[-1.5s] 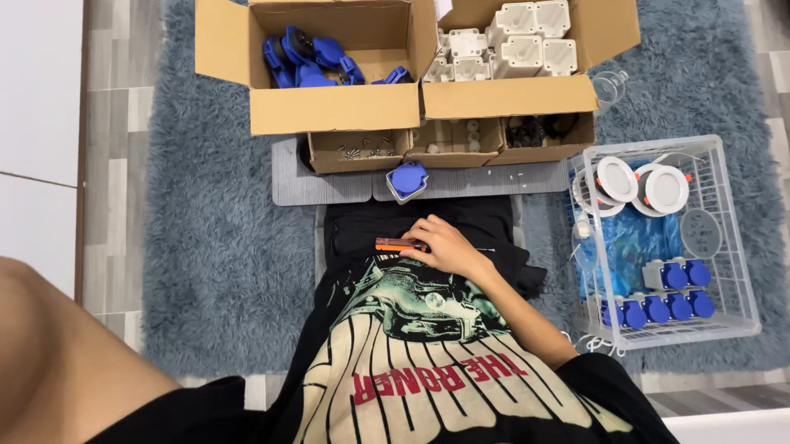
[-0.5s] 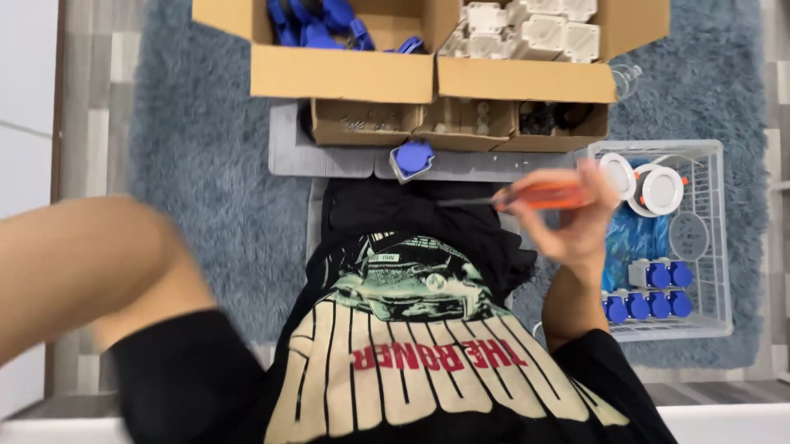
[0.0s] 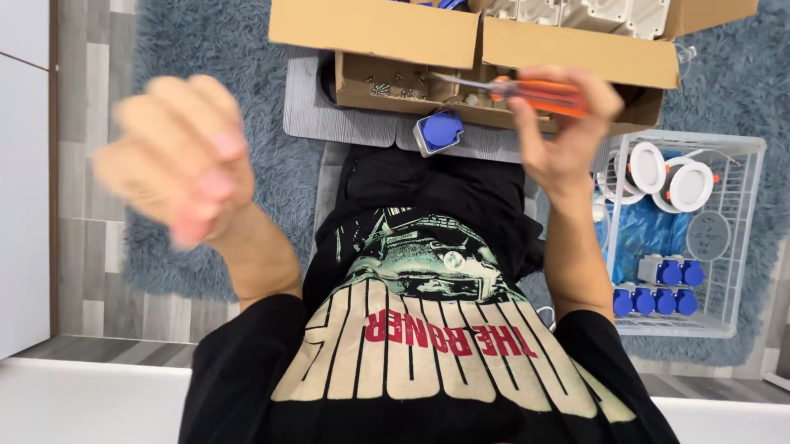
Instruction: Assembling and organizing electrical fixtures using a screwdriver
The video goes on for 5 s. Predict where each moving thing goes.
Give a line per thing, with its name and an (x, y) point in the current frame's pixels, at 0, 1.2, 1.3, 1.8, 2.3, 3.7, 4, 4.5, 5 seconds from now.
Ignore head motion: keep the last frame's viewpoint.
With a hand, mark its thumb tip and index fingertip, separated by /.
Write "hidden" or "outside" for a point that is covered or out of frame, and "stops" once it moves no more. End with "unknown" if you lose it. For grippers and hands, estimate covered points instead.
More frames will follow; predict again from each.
orange-handled screwdriver: (516, 91) (539, 110) (540, 110) (547, 109) (544, 112) (574, 126) (573, 120) (539, 103) (516, 108)
small metal screw: hidden (405, 80) (409, 80) (407, 81) (405, 86) (433, 164) (479, 154) hidden hidden
left hand: (225, 209)/(227, 202) (419, 91)/(423, 65) (417, 89)/(427, 69) (407, 85)/(415, 75) (401, 90)/(405, 79) (430, 172)/(437, 131) (437, 165)/(445, 132) (444, 149)/(449, 120) (443, 149)/(450, 122)
right hand: (513, 94)/(566, 78) (563, 116)/(628, 105) (566, 117)/(629, 106) (590, 113)/(646, 105) (593, 118)/(646, 108) (595, 115)/(701, 70) (573, 103)/(666, 62) (533, 95)/(603, 43) (529, 115)/(547, 47)

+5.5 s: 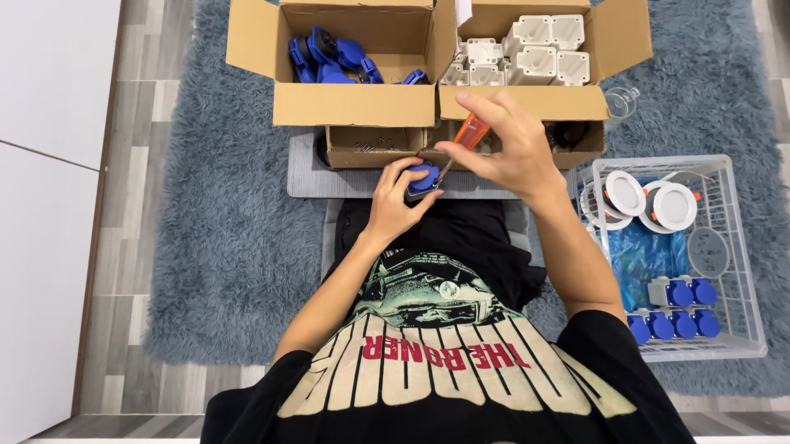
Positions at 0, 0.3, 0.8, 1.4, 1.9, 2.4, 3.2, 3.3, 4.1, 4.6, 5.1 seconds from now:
right hand: (443, 142)/(456, 94) (465, 151)/(449, 105) (437, 145)/(447, 99) (446, 149)/(444, 108) (470, 154)/(441, 103) (429, 148)/(440, 98) (431, 142)/(442, 103) (426, 138)/(444, 95) (428, 138)/(432, 101) (458, 161)/(440, 125) (441, 157)/(434, 115)

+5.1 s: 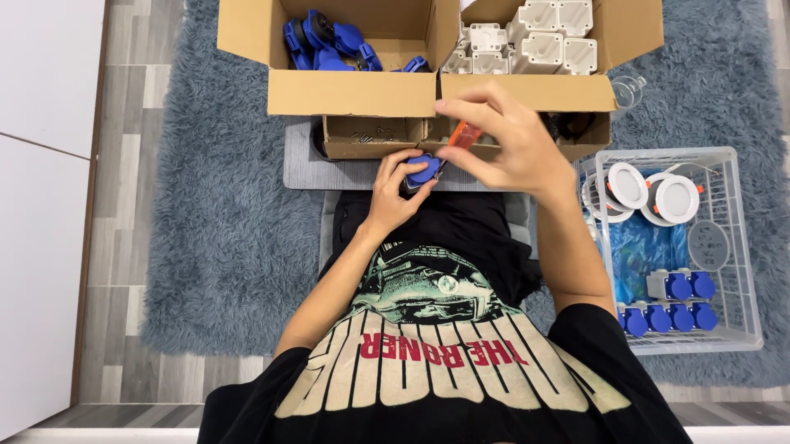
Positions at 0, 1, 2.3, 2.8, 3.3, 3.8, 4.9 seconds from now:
orange-handled screwdriver: (458, 143) (456, 145) (442, 124) (438, 131) (448, 136) (491, 129) (494, 130)
left hand: (435, 180)/(427, 165) (434, 181)/(427, 165) (433, 195)/(424, 169) (437, 201)/(421, 162) (402, 154)/(393, 131) (389, 140)/(389, 128) (396, 143)/(388, 124)
right hand: (443, 150)/(437, 106) (450, 156)/(445, 108) (442, 130)/(466, 104) (439, 137)/(459, 115) (456, 137)/(478, 115) (522, 124)/(554, 109) (529, 126)/(564, 111)

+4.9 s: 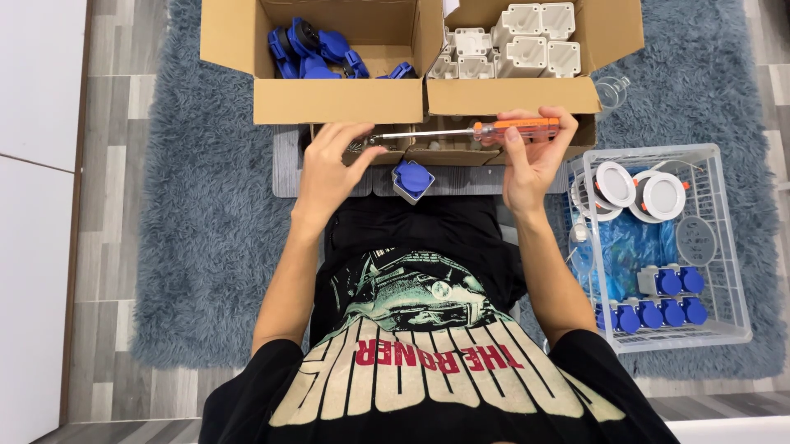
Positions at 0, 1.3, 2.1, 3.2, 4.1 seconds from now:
orange-handled screwdriver: (480, 131) (509, 143) (505, 135) (465, 144) (449, 160)
small metal screw: (369, 139) (399, 172) (440, 167) hidden hidden
left hand: (383, 145)/(375, 127) (400, 172)/(402, 168) (427, 205)/(422, 171) (418, 198)/(421, 178) (425, 194)/(416, 181)
right hand: (514, 126)/(548, 111) (531, 138)/(587, 96) (516, 122)/(558, 89) (442, 149)/(470, 90) (462, 165)/(444, 117)

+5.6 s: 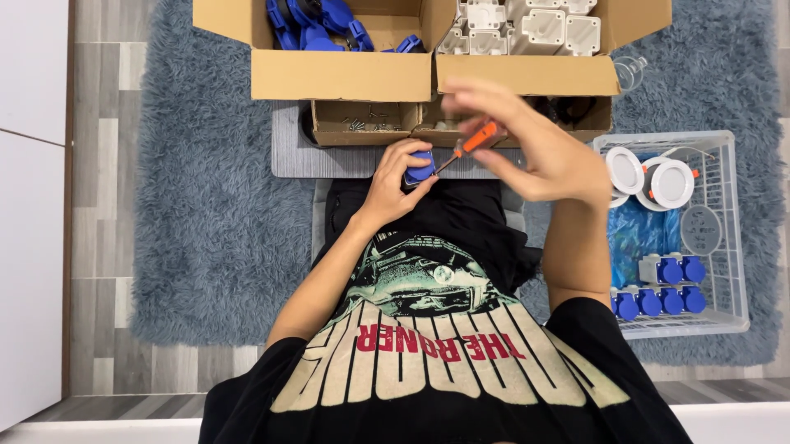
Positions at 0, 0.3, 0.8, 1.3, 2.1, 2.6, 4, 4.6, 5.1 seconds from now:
orange-handled screwdriver: (465, 147) (465, 140) (462, 139) (460, 136) (456, 139) (456, 142) (463, 144) (459, 149) (456, 161)
right hand: (479, 152)/(456, 101) (469, 146)/(462, 92) (448, 140)/(458, 80) (447, 139)/(453, 94) (456, 149)/(451, 99) (459, 153)/(445, 96) (444, 146)/(454, 99) (458, 158)/(453, 119) (474, 158)/(445, 127)

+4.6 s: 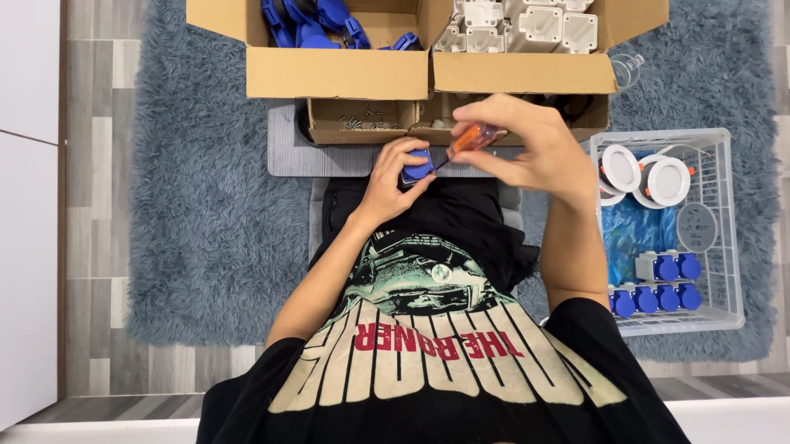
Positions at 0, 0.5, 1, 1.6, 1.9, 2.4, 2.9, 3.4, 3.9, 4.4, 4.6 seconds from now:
orange-handled screwdriver: (459, 147) (457, 158) (461, 145) (461, 141) (462, 143) (460, 145) (467, 153) (484, 145) (437, 116) (421, 116) (438, 118)
left hand: (435, 176)/(427, 161) (435, 176)/(427, 161) (433, 178)/(425, 163) (434, 179)/(426, 163) (434, 178)/(425, 163) (436, 178)/(430, 163) (429, 187)/(428, 166) (420, 192)/(428, 161) (408, 185)/(411, 155) (419, 186)/(402, 153) (417, 185)/(402, 155)
right hand: (458, 156)/(454, 116) (474, 157)/(446, 125) (440, 142)/(457, 96) (454, 147)/(458, 101) (433, 137)/(452, 97) (454, 149)/(449, 111) (483, 161)/(471, 111) (484, 136)/(529, 99) (447, 122)/(476, 105) (426, 125)/(447, 108) (452, 122)/(477, 108)

